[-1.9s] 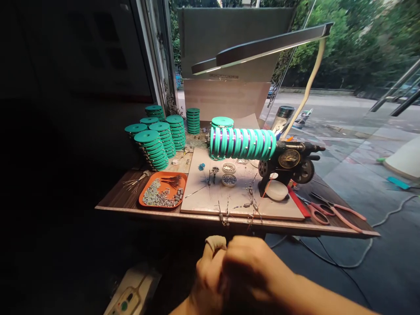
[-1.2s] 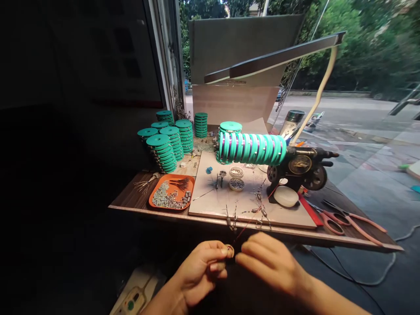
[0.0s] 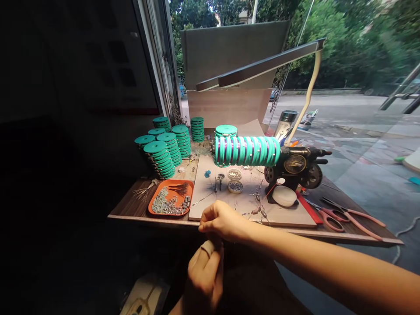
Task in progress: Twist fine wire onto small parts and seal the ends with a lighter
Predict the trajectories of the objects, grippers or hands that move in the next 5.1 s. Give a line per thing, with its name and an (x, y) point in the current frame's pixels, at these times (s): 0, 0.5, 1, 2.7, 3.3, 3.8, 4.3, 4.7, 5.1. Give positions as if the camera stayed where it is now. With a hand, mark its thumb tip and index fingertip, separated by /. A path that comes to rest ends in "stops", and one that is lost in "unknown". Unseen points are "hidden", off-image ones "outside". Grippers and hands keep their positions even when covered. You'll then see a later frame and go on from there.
thin red cord with small metal fitting: (241, 255) (241, 245) (240, 264) hidden (238, 245) (244, 250) stops
left hand: (219, 256)/(229, 251) (238, 265)/(236, 268) (241, 268)/(238, 274) (218, 259)/(225, 251) (232, 261)/(229, 263) (240, 270)/(233, 270) unknown
right hand: (201, 228)/(203, 233) (241, 281)/(231, 276) (240, 294)/(245, 312) (209, 240)/(214, 243) (242, 272)/(232, 272) (245, 279)/(241, 285) (207, 242)/(212, 246) (210, 237)/(211, 240) (241, 284)/(232, 278)

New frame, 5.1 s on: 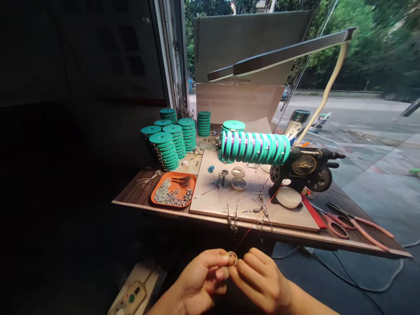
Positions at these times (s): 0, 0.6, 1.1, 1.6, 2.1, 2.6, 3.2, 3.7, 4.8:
thin red cord with small metal fitting: (241, 242) (233, 260) (237, 250) (240, 241) (244, 243) (248, 253) (250, 253) (256, 231) (249, 250)
left hand: (232, 260)/(229, 263) (230, 260)/(233, 267) (211, 246)/(219, 240) (231, 257)/(228, 262) (233, 261)/(231, 263) (240, 272)/(236, 271) (245, 270)/(240, 272) (238, 267)/(240, 275) (241, 268)/(240, 273)
right hand: (237, 276)/(228, 270) (233, 289)/(233, 302) (196, 221)/(199, 223) (236, 253)/(230, 259) (245, 283)/(232, 275) (248, 274)/(239, 273) (247, 284)/(251, 296) (227, 263)/(233, 271) (256, 268)/(249, 269)

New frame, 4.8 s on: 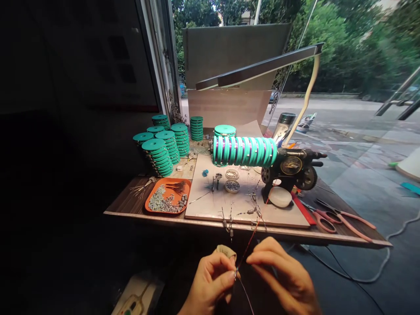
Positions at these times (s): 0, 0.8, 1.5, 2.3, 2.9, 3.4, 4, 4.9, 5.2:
thin red cord with small metal fitting: (244, 254) (237, 269) (235, 265) (233, 261) (233, 261) (238, 245) stops
left hand: (238, 273)/(237, 278) (237, 270)/(235, 278) (237, 268)/(233, 278) (229, 266)/(232, 272) (237, 271)/(233, 274) (230, 262)/(233, 264) (229, 261)/(236, 260) (231, 261)/(237, 261) (231, 262)/(234, 265)
right hand: (252, 271)/(245, 273) (242, 268)/(252, 275) (235, 265)/(240, 266) (233, 258)/(234, 272) (231, 260)/(231, 272) (233, 269)/(230, 277) (230, 270)/(226, 275) (233, 269)/(234, 281) (236, 268)/(241, 281)

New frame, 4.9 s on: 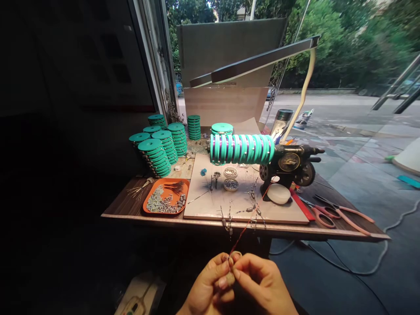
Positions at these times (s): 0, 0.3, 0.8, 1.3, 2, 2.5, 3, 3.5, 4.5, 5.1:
thin red cord with small metal fitting: (236, 244) (236, 247) (237, 249) (241, 252) (242, 255) (243, 252) (242, 254) (242, 255) (240, 253) (246, 251)
left hand: (230, 261)/(236, 261) (231, 262)/(234, 264) (233, 264)/(233, 266) (238, 271)/(235, 268) (239, 270)/(236, 272) (236, 273)/(235, 273) (238, 271)/(236, 273) (239, 271)/(236, 270) stops
right hand: (232, 268)/(234, 280) (236, 268)/(241, 280) (237, 262)/(243, 275) (238, 260)/(245, 268) (240, 276)/(237, 279) (236, 268)/(232, 273) (239, 272)/(237, 274) (244, 279)/(239, 278) (244, 290)/(239, 296) (253, 251)/(254, 262)

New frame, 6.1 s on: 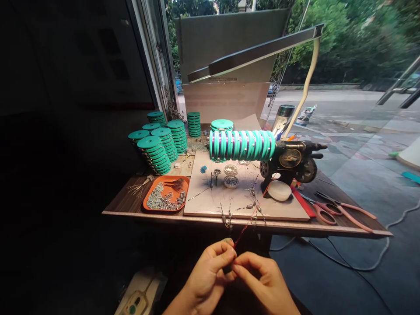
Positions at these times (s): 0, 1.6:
thin red cord with small metal fitting: (238, 240) (205, 255)
left hand: (239, 253)/(234, 258) (200, 248)/(210, 246)
right hand: (234, 262)/(232, 274) (218, 251)/(214, 253)

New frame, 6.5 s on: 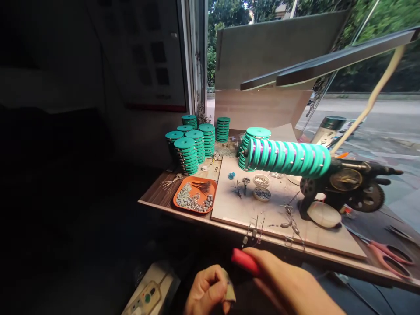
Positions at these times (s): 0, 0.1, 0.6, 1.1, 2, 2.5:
red lighter: (249, 263) (223, 267) (188, 262) (170, 261) (180, 253) (169, 266)
left hand: (224, 282)/(221, 303) (212, 280)/(209, 304) (172, 275)/(179, 282) (162, 289)/(164, 298) (181, 291)/(175, 295) (177, 298)/(174, 298)
right hand: (252, 280)/(234, 265) (241, 278)/(227, 269) (182, 273)/(185, 270) (168, 272)/(167, 260) (186, 257)/(183, 259) (171, 267)/(168, 282)

